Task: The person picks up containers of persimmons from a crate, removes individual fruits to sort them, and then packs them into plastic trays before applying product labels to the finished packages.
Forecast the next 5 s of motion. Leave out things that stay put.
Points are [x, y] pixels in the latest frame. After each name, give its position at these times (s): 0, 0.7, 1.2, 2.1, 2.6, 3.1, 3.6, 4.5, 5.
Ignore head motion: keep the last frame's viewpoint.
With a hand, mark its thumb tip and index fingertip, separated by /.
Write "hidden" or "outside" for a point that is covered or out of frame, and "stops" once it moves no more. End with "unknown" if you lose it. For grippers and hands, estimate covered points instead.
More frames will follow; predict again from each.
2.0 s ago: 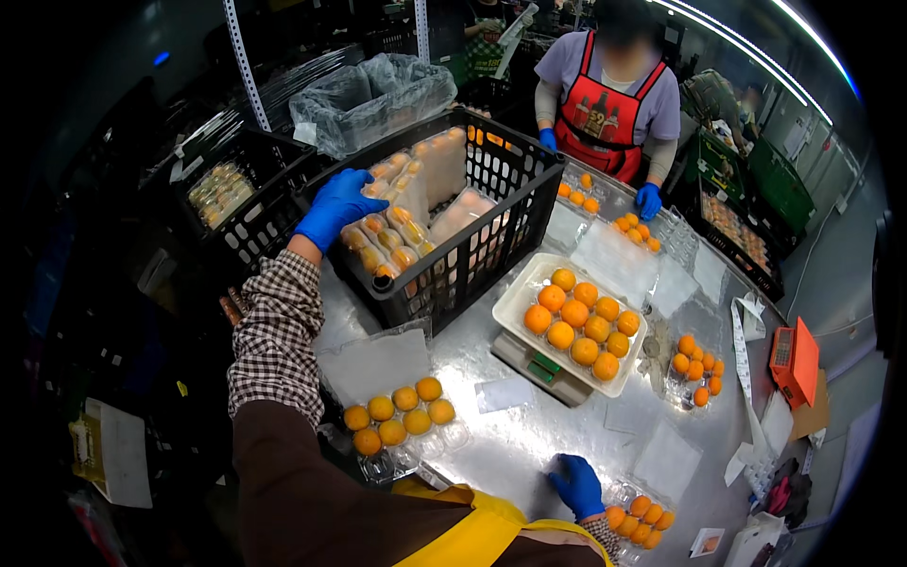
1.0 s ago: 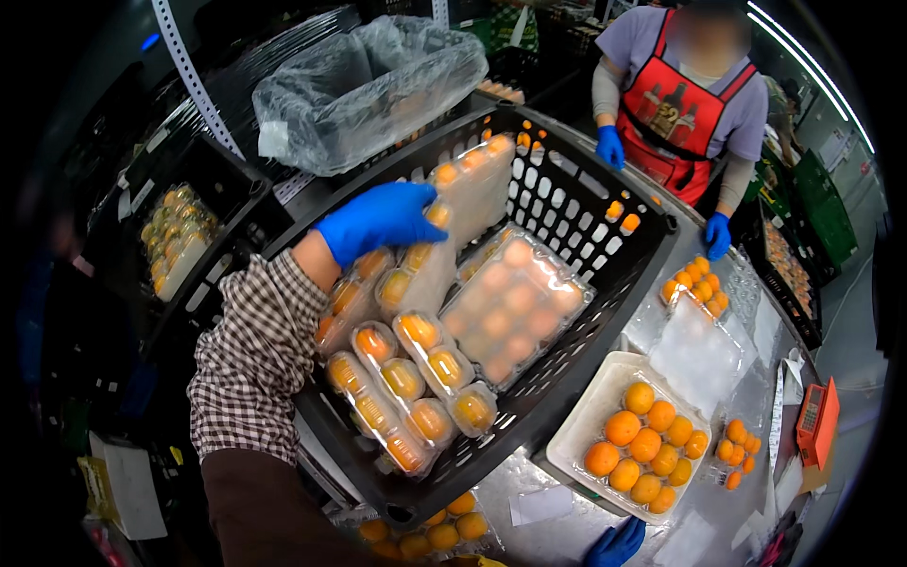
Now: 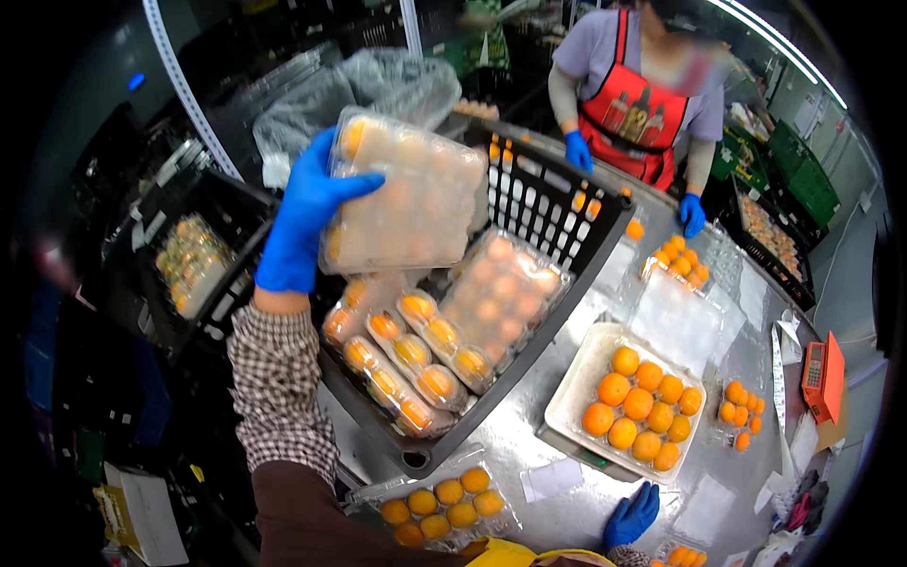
clear plastic clamshell of persimmons: [404, 194] [683, 566] [671, 542] [575, 535] [573, 503] [568, 501] [568, 503] [580, 504] [584, 514]
white foam liner sheet: [408, 201] hidden hidden [553, 491] [562, 482] [552, 477] [551, 474] [566, 476] [571, 481]
left hand: [380, 175]/[364, 128] outside outside [519, 537]/[542, 525] [523, 537]/[519, 504] [521, 537]/[513, 502] [535, 528]/[499, 495] [547, 534]/[543, 532] [535, 517]/[528, 517]
right hand: [625, 500]/[649, 484] [696, 527]/[675, 495] [698, 538]/[688, 505] outside/[552, 546] [593, 548]/[617, 524] [589, 542]/[598, 537] [578, 549]/[574, 551] [593, 556]/[585, 561] [610, 562]/[604, 564]

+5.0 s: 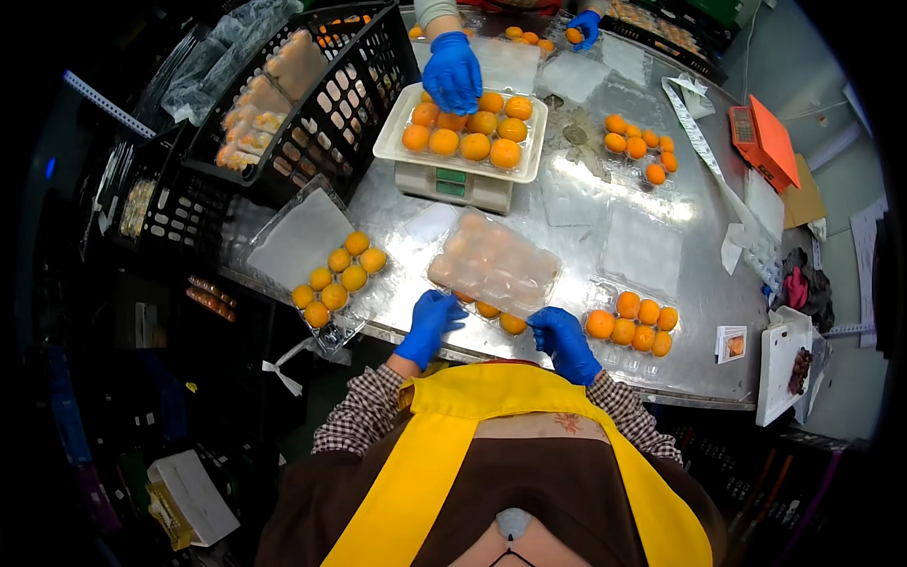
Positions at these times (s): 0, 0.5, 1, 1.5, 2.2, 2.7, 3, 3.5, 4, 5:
clear plastic clamshell of persimmons: [495, 272] [504, 281] [513, 298] [513, 301] [512, 298] [512, 298] [510, 296] [526, 311] [584, 315] [563, 318]
white foam liner sheet: [495, 264] [504, 273] [504, 242] [453, 247] [472, 245] [525, 222] [531, 231] [552, 239] [608, 236] [587, 229]
yellow-orange persimmon: [513, 322] [528, 330] [533, 338] [546, 338] [546, 338] [546, 338] [546, 339] [556, 358] [617, 357] [598, 358]
orange persimmon: hidden hidden [485, 308] [492, 320] [492, 319] [492, 319] [493, 321] [506, 335] [570, 341] [549, 344]
orange persimmon: hidden hidden [512, 262] [511, 266] [514, 264] [514, 264] [514, 264] [535, 280] [590, 286] [562, 286]
open clear clamshell with eight persimmons: [633, 323] [633, 323] [633, 323] [633, 323] [633, 323] [633, 323] [633, 323] [633, 323] [698, 337] [693, 336]
left hand: [454, 295]/[450, 299] [458, 309]/[464, 314] [464, 311]/[466, 318] [464, 331]/[471, 340] [463, 242]/[429, 193] [485, 229]/[446, 192] [483, 227]/[476, 219] [518, 226]/[515, 215] [574, 226]/[569, 220] [564, 251]/[563, 241]
right hand: [539, 316]/[535, 323] [547, 307]/[539, 312] [620, 260]/[614, 267] [616, 255]/[599, 262] [549, 287]/[557, 251] [574, 242]/[579, 236] [575, 234]/[605, 227] [594, 258]/[596, 262] [646, 259]/[648, 264] [610, 261]/[612, 248]

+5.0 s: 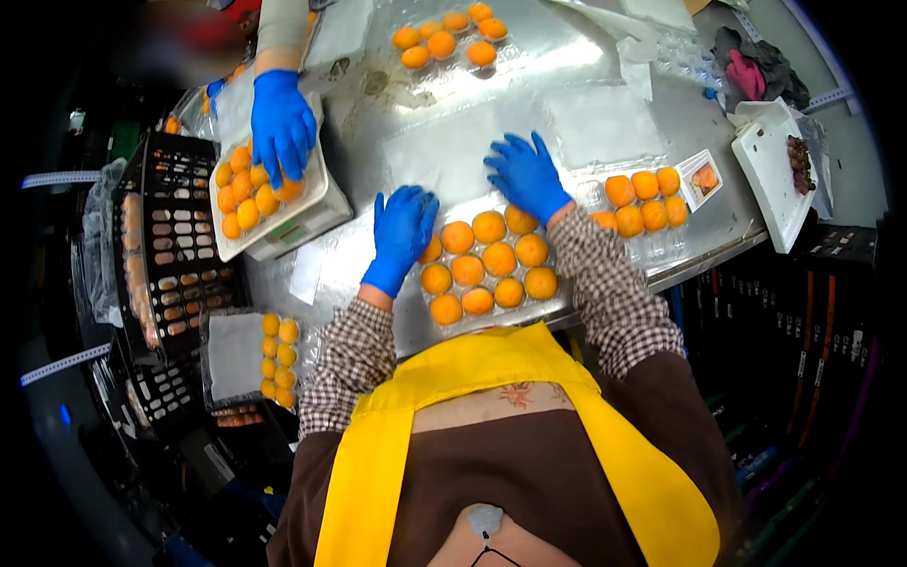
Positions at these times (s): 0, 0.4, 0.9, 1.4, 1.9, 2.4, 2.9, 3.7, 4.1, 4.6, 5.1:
left hand: [432, 204]/[429, 193] [379, 247]/[376, 238] [399, 260]/[412, 281] [389, 255]/[406, 273] [386, 262]/[402, 278] [388, 265]/[403, 281] [390, 264]/[404, 278] [376, 265]/[393, 281] stops
right hand: [495, 174]/[489, 160] [534, 198]/[528, 174] [485, 257]/[475, 228] [335, 190]/[311, 156] [311, 187]/[307, 155] [314, 168]/[316, 138] [526, 147]/[532, 126] [538, 217]/[537, 188] [554, 252]/[553, 219] [553, 262]/[553, 230] [561, 269]/[564, 244]

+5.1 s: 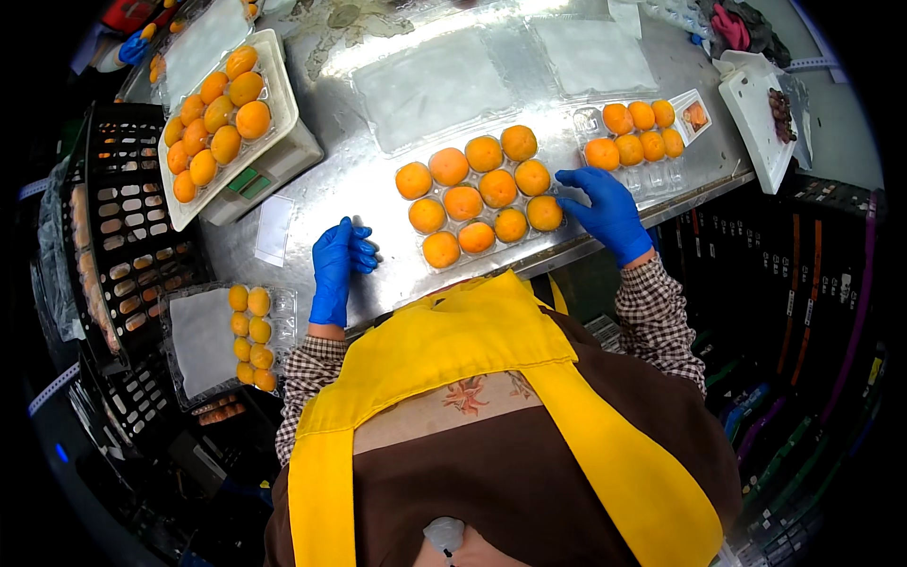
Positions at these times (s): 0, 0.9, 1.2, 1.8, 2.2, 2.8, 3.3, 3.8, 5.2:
yellow-orange persimmon: [544, 214] [548, 208] [572, 175] [507, 13] [337, 128] [285, 320] [292, 327] [280, 333] [280, 333]
left hand: [345, 217]/[366, 234] [345, 217]/[366, 233] [344, 218]/[366, 234] [352, 222]/[370, 237] [365, 217]/[381, 231] [393, 219]/[398, 219] [401, 198]/[407, 202] [383, 210]/[381, 204] [354, 215]/[367, 223]
right hand: [563, 202]/[564, 176] [554, 223]/[560, 185] [591, 184]/[565, 168] [502, 30]/[511, 2] [356, 137]/[334, 104] [302, 314]/[273, 309] [316, 312]/[282, 312] [325, 215]/[291, 192] [489, 238]/[486, 219]

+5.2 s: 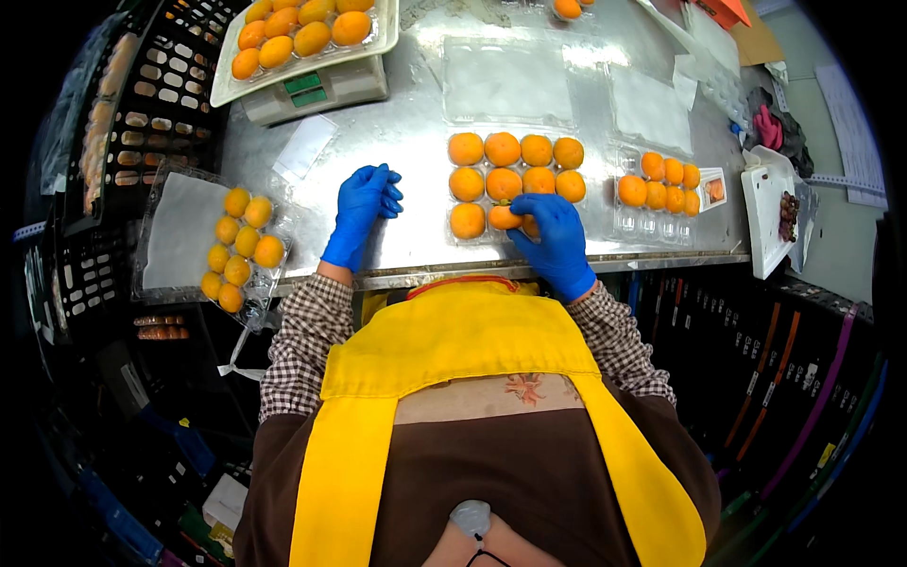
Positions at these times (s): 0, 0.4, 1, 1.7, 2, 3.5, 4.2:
orange persimmon: [505, 217] [491, 165] [438, 136] [437, 142] [443, 147] [555, 59] [586, 28]
left hand: [388, 165]/[397, 178] [480, 202]/[463, 129] [426, 133]/[443, 129] [403, 121]/[469, 148] [404, 123]/[457, 136] [370, 154]/[382, 171] [368, 168]/[384, 194]
right hand: [513, 228]/[519, 208] [516, 165]/[481, 159] [501, 145]/[470, 158] [474, 170]/[472, 107] [453, 179]/[452, 110] [549, 69]/[562, 46] [591, 31]/[584, 14]

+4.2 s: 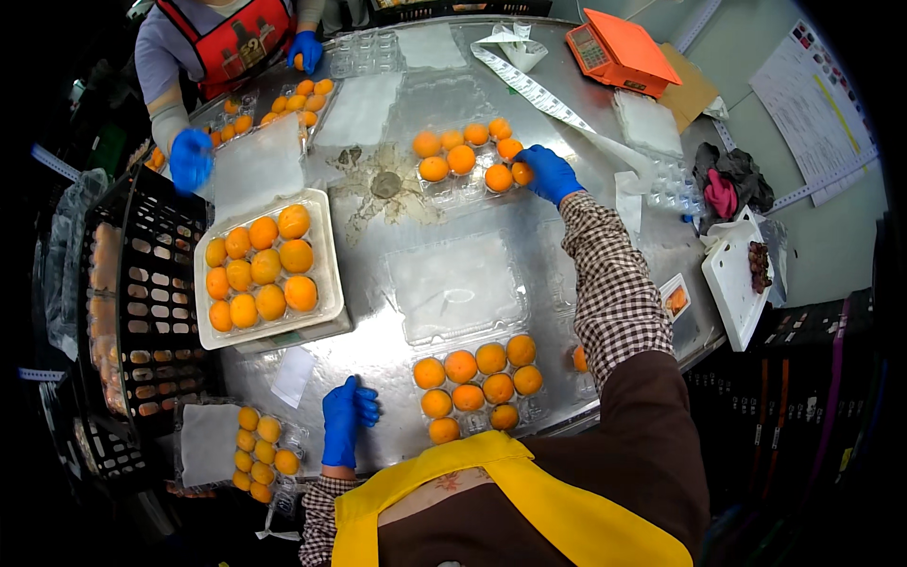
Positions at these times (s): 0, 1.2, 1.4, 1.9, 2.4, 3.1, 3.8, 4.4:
orange persimmon: [461, 366] [461, 366] [461, 366] [457, 360] [460, 360] [455, 365] [463, 357] [442, 375]
left hand: [352, 376]/[371, 397] [349, 363]/[369, 383] [350, 362]/[370, 380] [356, 360]/[375, 378] [362, 364]/[379, 382] [356, 367]/[374, 383] [357, 367]/[372, 380] [428, 368]/[402, 335]
right hand: [527, 176]/[517, 159] [537, 401]/[536, 378] [524, 397]/[522, 378] [476, 361]/[453, 337] [473, 357]/[456, 342] [471, 370]/[452, 339] [471, 371]/[465, 329] [454, 388]/[438, 348]

